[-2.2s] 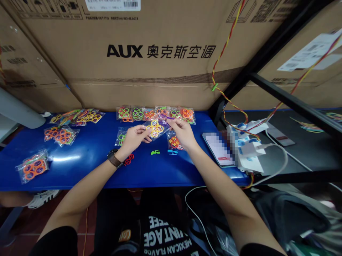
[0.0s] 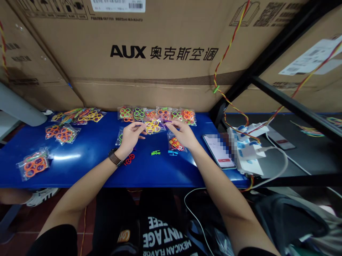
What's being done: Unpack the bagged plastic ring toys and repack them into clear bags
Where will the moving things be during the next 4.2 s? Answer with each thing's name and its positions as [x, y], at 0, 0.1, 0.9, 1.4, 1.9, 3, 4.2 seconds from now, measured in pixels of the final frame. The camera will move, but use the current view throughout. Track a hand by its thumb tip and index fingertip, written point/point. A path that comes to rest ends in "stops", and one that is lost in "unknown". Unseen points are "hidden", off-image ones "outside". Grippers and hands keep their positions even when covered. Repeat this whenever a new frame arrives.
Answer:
clear bag of yellow rings: [152, 127] [153, 127] [155, 128] [155, 129] [156, 130] [156, 135] [157, 143]
purple plastic ring piece: [165, 123] [165, 123] [163, 126] [162, 127] [159, 130] hidden hidden
left hand: [147, 125]/[145, 126] [147, 125]/[146, 126] [149, 126]/[147, 127] [149, 126]/[148, 127] [151, 128]/[148, 128] [156, 134]/[147, 130] [160, 148]/[161, 144]
right hand: [166, 124]/[165, 128] [166, 124]/[166, 128] [164, 127]/[163, 129] [163, 129]/[164, 132] [163, 130]/[162, 132] [160, 130]/[163, 114] [165, 140]/[169, 140]

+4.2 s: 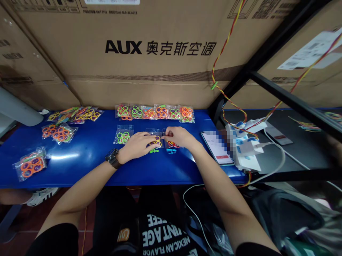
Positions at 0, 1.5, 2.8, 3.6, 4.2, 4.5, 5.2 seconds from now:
clear bag of green rings: [123, 136] [128, 140] [129, 134] [126, 135] [132, 137] [133, 139] [131, 141]
red plastic ring piece: hidden [134, 162] [147, 129] [143, 131] [143, 131] [142, 131] [139, 130]
left hand: [158, 146]/[159, 142] [126, 135]/[125, 134] [128, 122]/[130, 125] [131, 125]/[137, 126] [135, 127]/[143, 130] [134, 127]/[139, 130] [132, 129]/[133, 133]
right hand: [163, 138]/[167, 138] [135, 163]/[134, 162] [148, 129]/[145, 126] [142, 134]/[141, 129] [144, 133]/[140, 129] [143, 133]/[139, 130] [143, 133]/[140, 132]

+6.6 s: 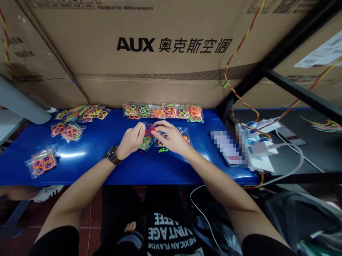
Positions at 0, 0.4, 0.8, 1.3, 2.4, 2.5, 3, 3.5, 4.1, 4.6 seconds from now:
clear bag of green rings: [146, 141] [145, 142] [150, 122] [149, 120] [152, 124] [152, 125] [153, 125] [152, 127] [143, 132] [143, 138]
red plastic ring piece: [150, 132] [151, 131] [159, 118] [159, 117] [158, 122] [157, 123] [157, 124] [154, 126] [143, 131] [138, 139]
left hand: [145, 127]/[145, 133] [135, 119]/[139, 123] [148, 127]/[145, 131] [145, 125]/[143, 130] [147, 128]/[146, 133] [148, 129]/[147, 134] [148, 130]/[148, 134] [149, 132]/[149, 130] [142, 129]/[136, 128] [137, 133]/[129, 134]
right hand: [152, 133]/[150, 134] [152, 131]/[153, 135] [164, 117]/[163, 122] [163, 118]/[162, 124] [159, 124]/[158, 130] [159, 125]/[158, 129] [160, 124]/[159, 128] [158, 127]/[154, 127] [164, 121]/[161, 124] [183, 152]/[178, 149]

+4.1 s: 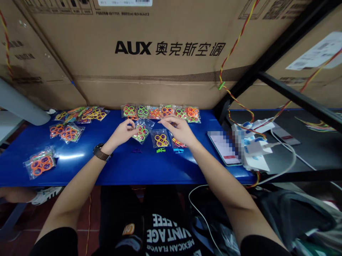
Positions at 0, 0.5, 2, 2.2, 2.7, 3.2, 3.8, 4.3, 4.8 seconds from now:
red plastic ring piece: [141, 132] [137, 140] hidden hidden hidden hidden hidden hidden hidden
clear bag of red and orange rings: [178, 142] [178, 142] [178, 142] [184, 140] [186, 131] [144, 139] [144, 139] [146, 139] [148, 140]
small blue plastic piece: [178, 150] [178, 150] [201, 113] [203, 110] [199, 111] [178, 116] [146, 129] [151, 129] [150, 130]
left hand: [140, 130]/[134, 129] [136, 134]/[127, 135] [175, 128]/[170, 129] [173, 130]/[173, 131] [168, 118]/[165, 121] [144, 122]/[142, 125] [143, 124]/[145, 129] stops
right hand: [161, 122]/[158, 125] [181, 153]/[176, 149] [202, 107]/[190, 105] [204, 107]/[193, 101] [200, 108]/[197, 105] [181, 115]/[182, 113] [152, 130]/[147, 127] [155, 129]/[151, 126] [152, 130]/[149, 128]

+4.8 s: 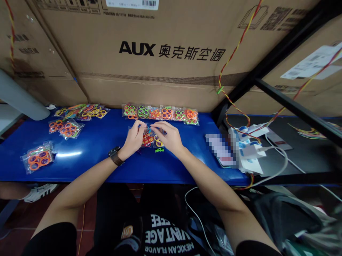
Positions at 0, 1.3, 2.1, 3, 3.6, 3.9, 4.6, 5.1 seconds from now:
clear bag of red and orange rings: [148, 138] [149, 138] [149, 138] [148, 139] [150, 137] [154, 133] [160, 137] [162, 137]
small blue plastic piece: [150, 129] [148, 128] [149, 129] [146, 132] [147, 129] [153, 124] [157, 130] [157, 129]
left hand: [145, 124]/[146, 128] [145, 124]/[146, 128] [145, 124]/[146, 127] [143, 124]/[144, 127] [141, 120]/[143, 125] [149, 124]/[149, 122] [151, 128]/[153, 128] [152, 127]/[151, 126]
right hand: [152, 129]/[149, 127] [152, 126]/[151, 125] [153, 128]/[148, 124] [149, 133]/[146, 129] [152, 128]/[153, 122] [157, 125]/[157, 125] [168, 129]/[164, 131] [166, 131]/[163, 131]

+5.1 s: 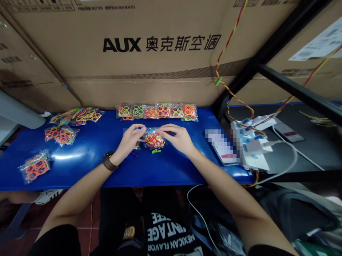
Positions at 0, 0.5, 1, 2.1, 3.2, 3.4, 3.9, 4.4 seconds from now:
clear bag of red and orange rings: [154, 139] [154, 143] [159, 142] [185, 140] stops
small green plastic piece: [156, 151] [156, 151] hidden [156, 156] [155, 132] [154, 132] [152, 136] hidden
left hand: [145, 129]/[145, 128] [153, 138]/[148, 138] [152, 137]/[151, 134] [144, 131]/[147, 132] [148, 131]/[153, 134] [149, 131]/[151, 134] [147, 133]/[149, 134] [147, 135]/[149, 135]
right hand: [159, 132]/[157, 132] [156, 137]/[158, 129] [161, 132]/[162, 125] [155, 158]/[155, 158] [157, 133]/[155, 132] [157, 133]/[155, 132] [154, 135]/[151, 136] [153, 138]/[150, 140]

